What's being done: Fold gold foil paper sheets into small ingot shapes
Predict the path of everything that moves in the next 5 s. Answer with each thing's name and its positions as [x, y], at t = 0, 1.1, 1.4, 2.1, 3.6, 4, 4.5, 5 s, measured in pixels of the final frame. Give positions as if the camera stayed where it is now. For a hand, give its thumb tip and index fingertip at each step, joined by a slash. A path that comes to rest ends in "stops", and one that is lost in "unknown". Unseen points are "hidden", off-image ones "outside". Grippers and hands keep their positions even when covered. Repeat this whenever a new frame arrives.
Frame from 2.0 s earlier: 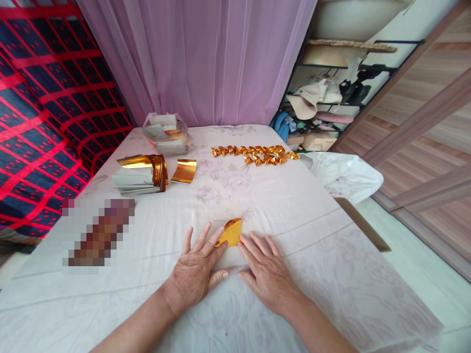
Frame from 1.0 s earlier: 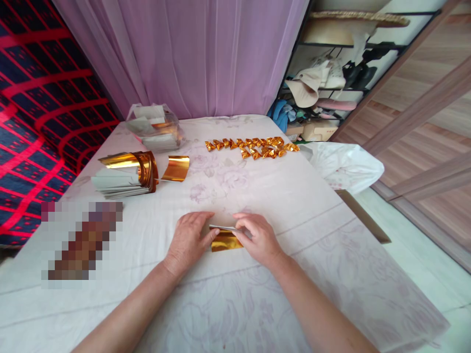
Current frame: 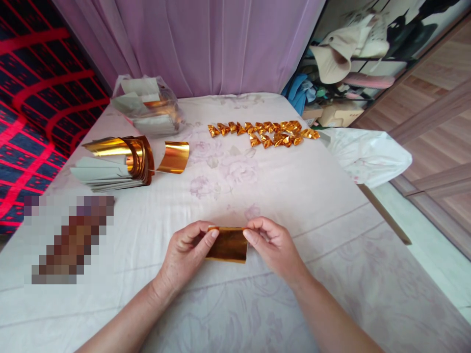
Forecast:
gold foil paper sheet: [227, 244] [230, 244] [232, 243] [230, 241] [228, 235] [229, 237] stops
left hand: [217, 232]/[216, 238] [216, 233]/[216, 234] [215, 230]/[216, 233] [213, 226]/[220, 223] [217, 229]/[228, 224] stops
right hand: [245, 231]/[246, 236] [246, 230]/[245, 236] [246, 226]/[245, 232] [242, 222]/[242, 226] [225, 251]/[216, 248] [231, 261]/[217, 253] [235, 270]/[220, 259] [231, 268]/[216, 257]

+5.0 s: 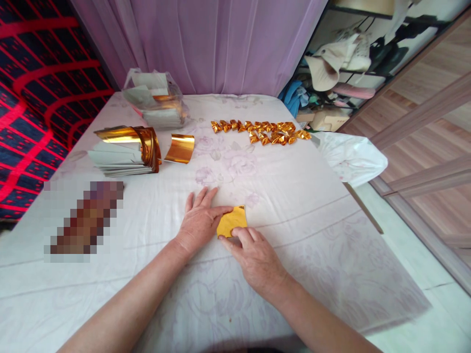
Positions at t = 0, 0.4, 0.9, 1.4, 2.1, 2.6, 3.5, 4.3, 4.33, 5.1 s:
left hand: [220, 214]/[231, 210] [220, 214]/[231, 210] [220, 214]/[230, 209] [220, 214]/[230, 209] [223, 219]/[230, 210] [227, 233]/[230, 209] [226, 237]/[231, 209] [224, 237]/[230, 208] [224, 237]/[230, 208] [218, 236]/[226, 203]
right hand: [233, 246]/[220, 237] [232, 246]/[220, 236] [234, 245]/[223, 236] [239, 249]/[227, 236] [244, 250]/[235, 231] [251, 249]/[243, 233] [234, 252]/[232, 235] [246, 248]/[241, 225] [243, 249]/[237, 226] [242, 253]/[241, 229]

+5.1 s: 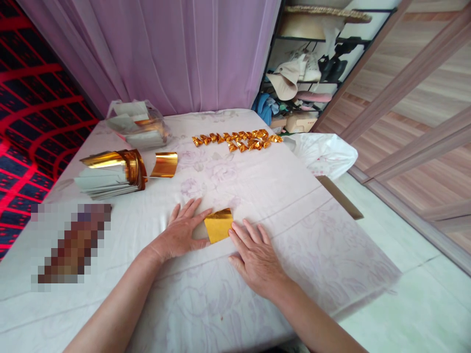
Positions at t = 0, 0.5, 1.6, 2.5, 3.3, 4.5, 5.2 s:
left hand: [207, 242]/[212, 210] [215, 242]/[216, 235] [214, 234]/[213, 234] [209, 227]/[208, 234] [209, 228]/[208, 234] [211, 229]/[216, 228] [211, 229]/[216, 229]
right hand: [230, 255]/[228, 232] [232, 242]/[227, 233] [236, 223]/[236, 227] [234, 221]/[237, 227] [234, 222]/[237, 227] [227, 223]/[231, 223] [232, 221]/[236, 219]

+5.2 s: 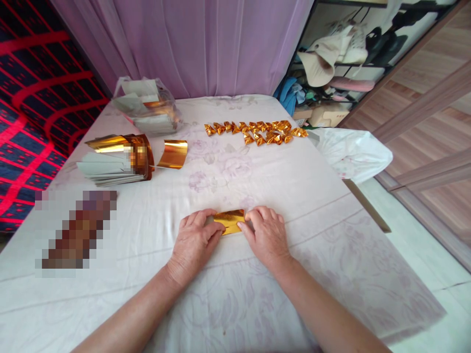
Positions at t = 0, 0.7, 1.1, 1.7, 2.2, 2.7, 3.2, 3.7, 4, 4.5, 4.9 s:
left hand: [218, 229]/[223, 230] [217, 229]/[223, 229] [227, 252]/[235, 235] [225, 248]/[228, 234] [217, 249]/[220, 236] [217, 249]/[218, 238] [221, 249]/[225, 234] stops
right hand: [242, 222]/[246, 221] [242, 225]/[239, 230] [241, 225]/[239, 229] [243, 225]/[241, 231] [243, 224]/[241, 232] [242, 225]/[241, 231] [233, 248]/[226, 230] [246, 247]/[243, 230] [244, 246]/[246, 225] [247, 239]/[243, 226] [247, 225]/[245, 216]

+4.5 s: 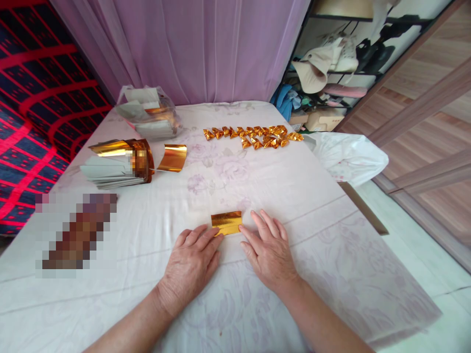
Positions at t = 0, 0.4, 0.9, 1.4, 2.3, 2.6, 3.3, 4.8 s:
gold foil paper sheet: [227, 223] [226, 224] [226, 226] [227, 225] [229, 221] [230, 233] [230, 237] [228, 226]
left hand: [217, 249]/[224, 236] [215, 249]/[222, 236] [213, 248]/[223, 235] [214, 248]/[223, 235] [211, 250]/[222, 239] [213, 253]/[224, 238] [226, 262]/[226, 234] [220, 249]/[224, 234]
right hand: [243, 240]/[240, 227] [244, 227]/[242, 218] [243, 226]/[241, 223] [242, 227]/[241, 221] [250, 224]/[248, 221] [245, 224]/[247, 225] [241, 225]/[239, 225] [243, 240]/[239, 231]

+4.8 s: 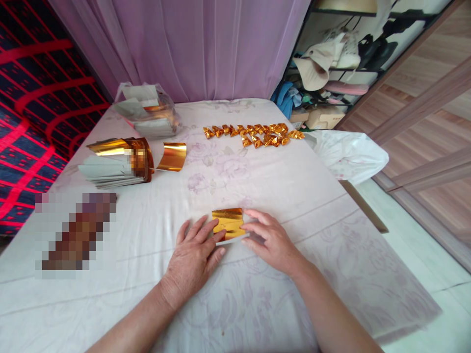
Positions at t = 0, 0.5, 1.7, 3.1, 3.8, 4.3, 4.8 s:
left hand: [222, 248]/[225, 233] [220, 248]/[220, 222] [238, 271]/[232, 237] stops
right hand: [244, 239]/[240, 230] [242, 227]/[243, 232] [242, 224]/[243, 230] [243, 224]/[242, 220] [237, 231]/[239, 226] [239, 232]/[240, 225] [248, 231]/[241, 227]

